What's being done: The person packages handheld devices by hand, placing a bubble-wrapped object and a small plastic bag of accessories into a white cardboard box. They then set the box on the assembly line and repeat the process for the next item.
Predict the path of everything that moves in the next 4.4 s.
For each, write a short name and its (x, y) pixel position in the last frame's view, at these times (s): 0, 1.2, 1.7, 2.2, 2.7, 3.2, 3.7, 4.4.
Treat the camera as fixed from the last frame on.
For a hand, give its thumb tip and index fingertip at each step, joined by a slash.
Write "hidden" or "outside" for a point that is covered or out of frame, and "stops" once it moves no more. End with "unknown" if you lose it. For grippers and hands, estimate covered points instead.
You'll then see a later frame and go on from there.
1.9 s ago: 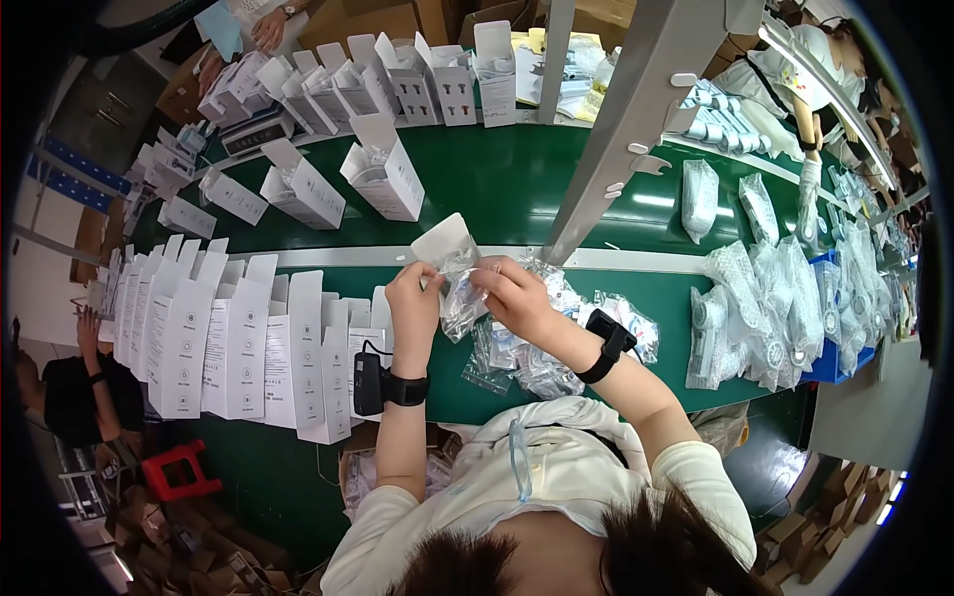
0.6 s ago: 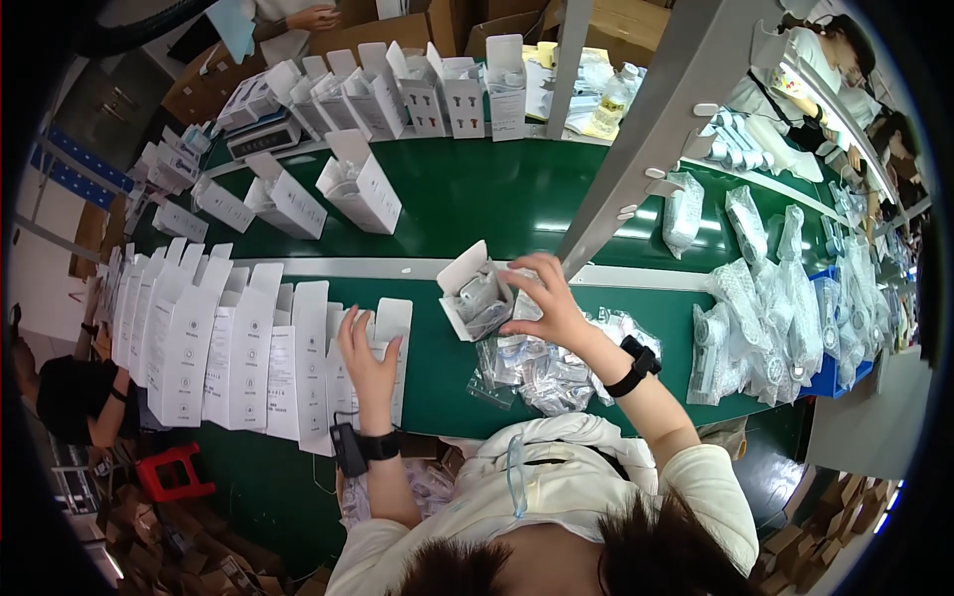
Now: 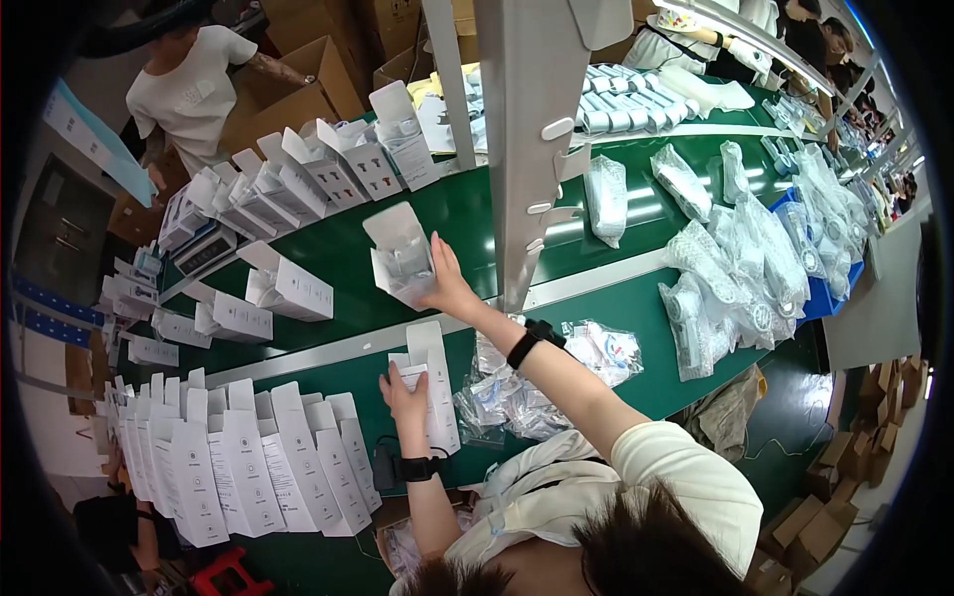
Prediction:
white cardboard box: (402, 261) (344, 281) stops
white cardboard box: (425, 387) (521, 402) (423, 376) (395, 386) (390, 387) (377, 404) (407, 301) (330, 264)
white cardboard box: hidden hidden hidden (296, 464) (296, 464) (296, 464) (360, 413) (452, 388)
bubble-wrapped device: (605, 200) (537, 305) (415, 357) (408, 372) hidden hidden hidden hidden
small plastic accessory bag: hidden hidden hidden (495, 355) (402, 386) (405, 383) (418, 294) hidden
left hand: (427, 383)/(381, 364) (519, 398)/(464, 356) (455, 386)/(393, 383) (419, 392)/(392, 373) (392, 381)/(386, 373) (303, 468)/(274, 452) (376, 439)/(344, 406) (444, 382)/(419, 351)
right hand: (418, 302)/(438, 236) (563, 296)/(605, 251) (501, 347)/(496, 322) (500, 350)/(492, 341) (428, 384)/(418, 383) (436, 409)/(401, 380) (416, 339)/(432, 263) (568, 265)/(570, 263)

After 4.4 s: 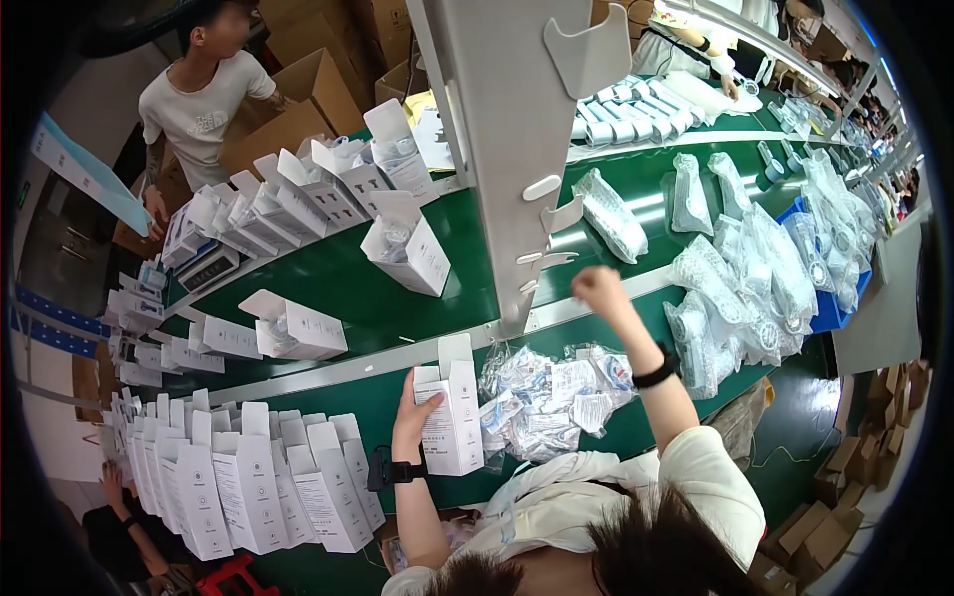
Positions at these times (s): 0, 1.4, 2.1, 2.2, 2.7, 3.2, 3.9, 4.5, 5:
white cardboard box: (450, 410) (390, 401) (369, 412) (361, 421) (364, 398) (393, 275) stops
white cardboard box: hidden (321, 494) (321, 494) (321, 494) (321, 494) (429, 409) (395, 386) (479, 363) (411, 369)
bubble-wrapped device: (611, 216) (402, 392) hidden hidden hidden hidden hidden hidden hidden
bubble-wrapped device: (689, 195) (689, 195) (689, 195) (689, 195) (689, 195) (689, 195) (634, 258) (577, 316) (415, 384)
small plastic accessory bag: hidden (504, 359) (393, 400) (388, 399) (394, 383) hidden hidden hidden hidden
left hand: (445, 401)/(420, 369) (425, 405)/(377, 396) (383, 399)/(376, 397) (378, 404)/(371, 399) (359, 480)/(317, 461) (426, 402)/(385, 388) (384, 410)/(345, 386) (496, 411)/(463, 374) (449, 406)/(392, 401)
right hand: (575, 284)/(576, 282) (525, 362)/(523, 345) (422, 418)/(406, 415) (415, 419)/(397, 412) (413, 400)/(392, 329) (454, 360)/(458, 309) (579, 233)/(571, 199) (581, 307)/(606, 261) (501, 359)/(492, 338)

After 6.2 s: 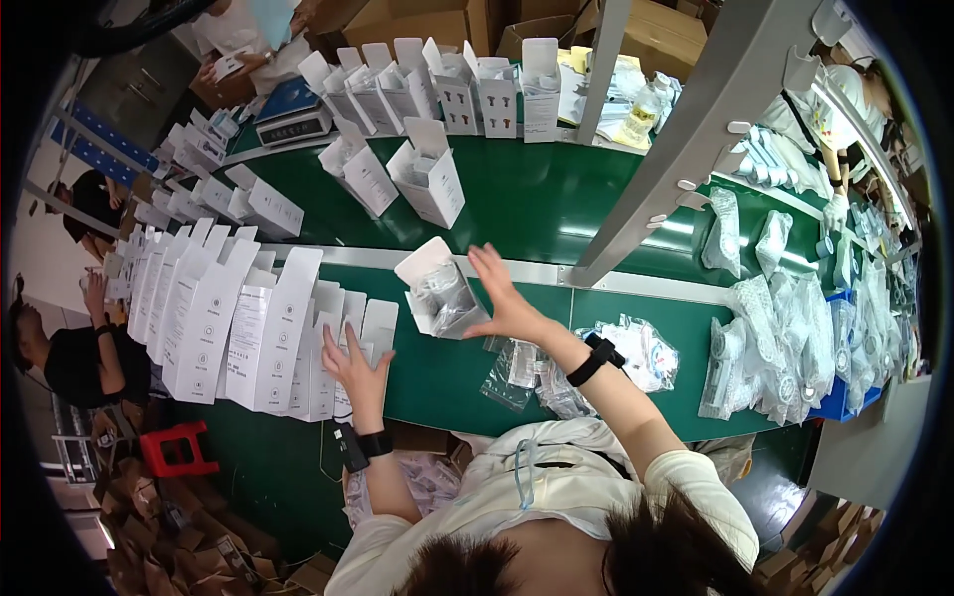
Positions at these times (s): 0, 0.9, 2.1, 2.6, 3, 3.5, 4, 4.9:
white cardboard box: (373, 350) (462, 302) (503, 304) (523, 319) (446, 290) (447, 300) (446, 301) (445, 168)
white cardboard box: hidden hidden hidden hidden (275, 333) (275, 333) (275, 333) (505, 336)
bubble-wrapped device: (723, 231) (723, 231) (669, 283) (620, 277) (461, 298) (450, 301) hidden hidden
small plastic accessory bag: hidden hidden hidden hidden (513, 331) (494, 291) (453, 307) hidden
left hand: (385, 352)/(352, 324) (448, 299)/(414, 268) (513, 332)/(480, 277) (550, 349)/(507, 311) (465, 325)/(420, 309) (432, 316)/(423, 308) (343, 320)/(311, 309) (489, 342)/(462, 305)
right hand: (469, 320)/(473, 258) (550, 338)/(550, 311) (675, 273)/(679, 247) (586, 277)/(632, 244) (532, 330)/(527, 307) (505, 299)/(511, 269) (471, 334)/(459, 292) (530, 271)/(542, 235)

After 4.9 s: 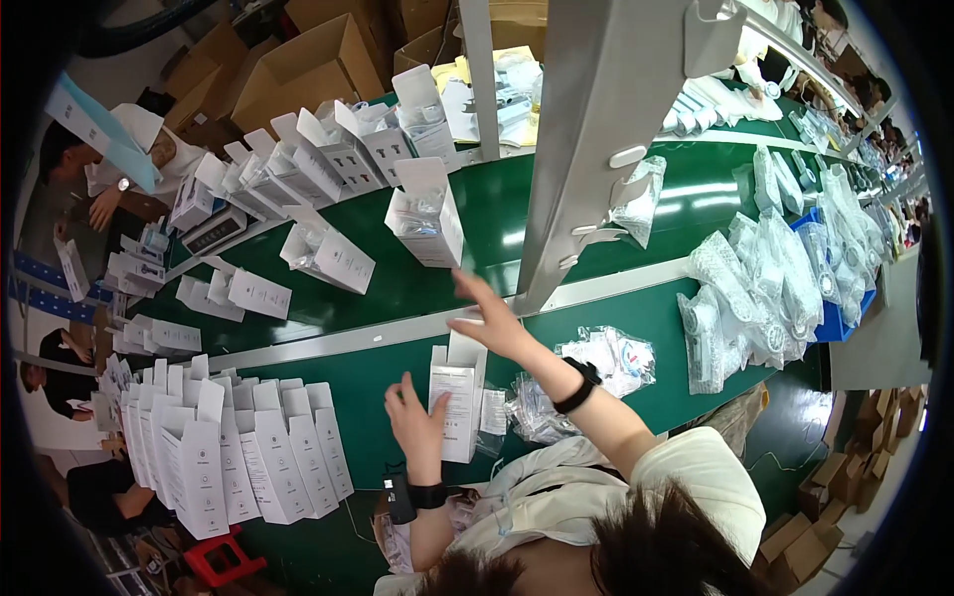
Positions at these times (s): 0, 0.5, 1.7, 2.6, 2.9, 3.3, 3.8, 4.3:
white cardboard box: (456, 395) (465, 387) (446, 349) (440, 354) (421, 353) stops
bubble-wrapped device: (641, 201) hidden (453, 353) (443, 353) (423, 356) hidden hidden hidden
small plastic accessory bag: hidden hidden hidden (640, 362) (609, 326) (409, 377) (407, 368) (424, 374)
left hand: (447, 398)/(408, 372) (467, 383)/(440, 346) (474, 382)/(423, 372) (437, 370)/(426, 364) (413, 362)/(401, 362) (402, 359)/(395, 356) stops
right hand: (460, 323)/(461, 281) (632, 192)/(650, 177) (603, 335)/(608, 305) (639, 345)/(644, 317) (621, 313)/(623, 299) (431, 373)/(413, 380) (439, 358)/(413, 364) (447, 382)/(410, 347)

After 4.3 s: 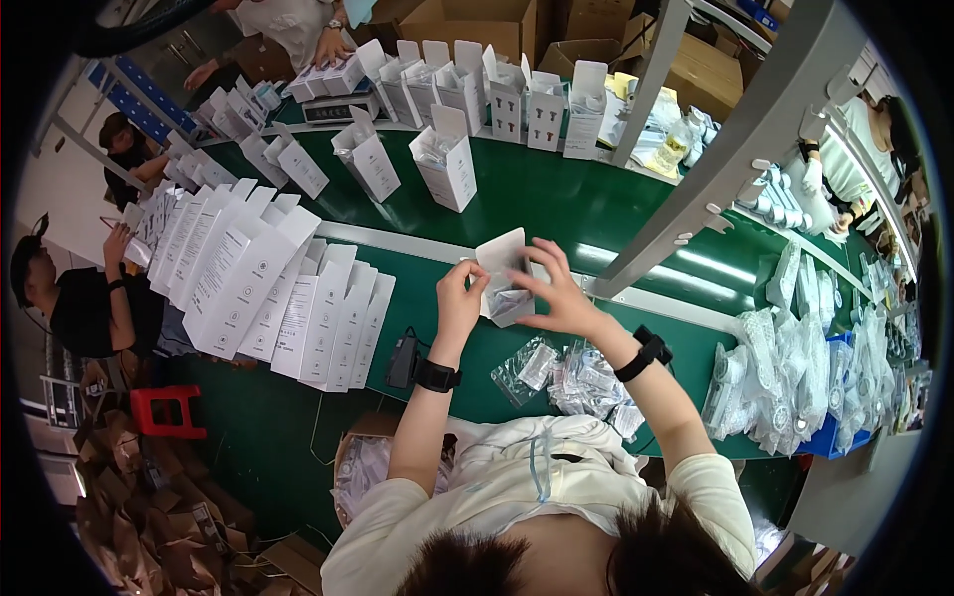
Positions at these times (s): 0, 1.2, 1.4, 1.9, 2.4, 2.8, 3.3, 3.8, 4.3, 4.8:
white cardboard box: (504, 280) (418, 219) stops
white cardboard box: hidden (591, 349) (589, 321) (573, 342) (583, 310) (575, 289) (543, 291) stops
bubble-wrapped device: hidden (787, 263) (787, 263) (735, 266) (714, 280) (626, 307) (564, 303) (557, 303) hidden hidden
small plastic accessory bag: hidden hidden hidden hidden hidden hidden (639, 355) (592, 301) (542, 305) (542, 302)
left hand: (486, 280)/(478, 276) (576, 383)/(560, 305) (578, 368)/(559, 296) (565, 382)/(551, 321) (582, 347)/(561, 299) (574, 328)/(543, 294) (546, 321)/(525, 285) (524, 297)/(523, 288) (517, 290)/(517, 283) (408, 284)/(383, 260)
right hand: (521, 316)/(512, 267) (637, 342)/(607, 318) (738, 280)/(756, 271) (716, 276)/(736, 252) (695, 287)/(720, 265) (580, 320)/(591, 292) (638, 359)/(650, 338) (598, 301)/(626, 270) (551, 310)/(549, 301) (551, 327)/(574, 278)

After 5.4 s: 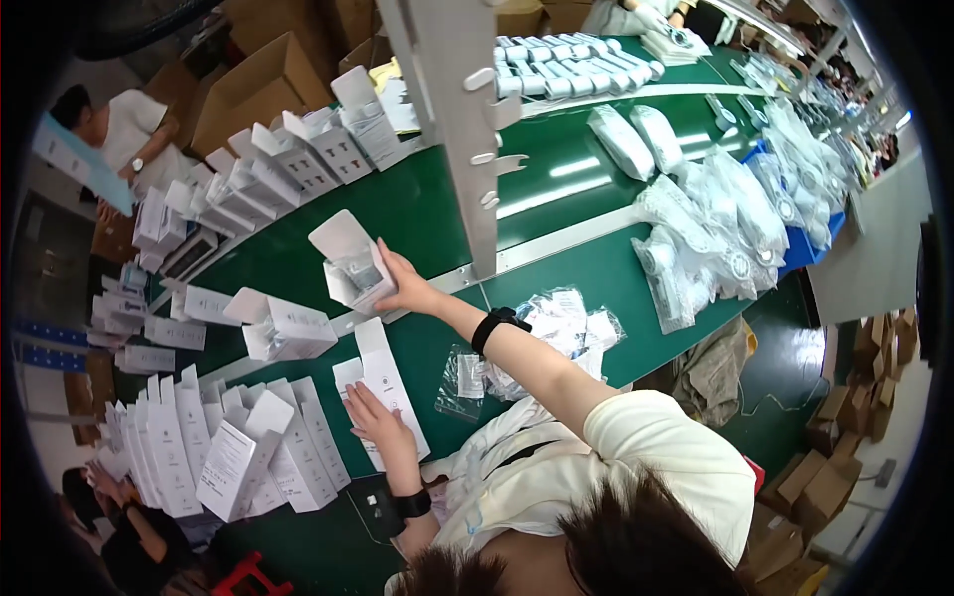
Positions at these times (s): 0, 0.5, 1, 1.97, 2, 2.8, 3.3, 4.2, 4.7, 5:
white cardboard box: (380, 390) (418, 388) (430, 382) (399, 360) (394, 350) (371, 362) (373, 361) (369, 357) (324, 366) (322, 365)
white cardboard box: (241, 454) (241, 454) (241, 454) (241, 454) (241, 454) (241, 454) (241, 454) (349, 445) (318, 465) (426, 381)
bubble-wrapped device: (663, 280) (663, 280) (652, 266) (418, 351) (393, 346) (380, 374) (374, 368) hidden hidden hidden
small plastic accessory bag: hidden hidden hidden hidden hidden (590, 316) (392, 367) (386, 357) (333, 370) hidden
left hand: (396, 416)/(360, 383) (389, 375)/(369, 367) (425, 363)/(405, 346) (444, 355)/(385, 344) (431, 355)/(372, 349) (397, 374)/(371, 365) (369, 363)/(362, 365) (389, 448)/(342, 439) (381, 462)/(309, 486) (475, 414)/(396, 390)
right hand: (378, 309)/(379, 242) (662, 294)/(675, 278) (655, 285)/(670, 253) (432, 330)/(426, 306) (426, 306)/(416, 287) (581, 312)/(576, 302) (410, 326)/(399, 328) (406, 383)/(377, 320) (363, 394)/(351, 329) (467, 390)/(439, 349)

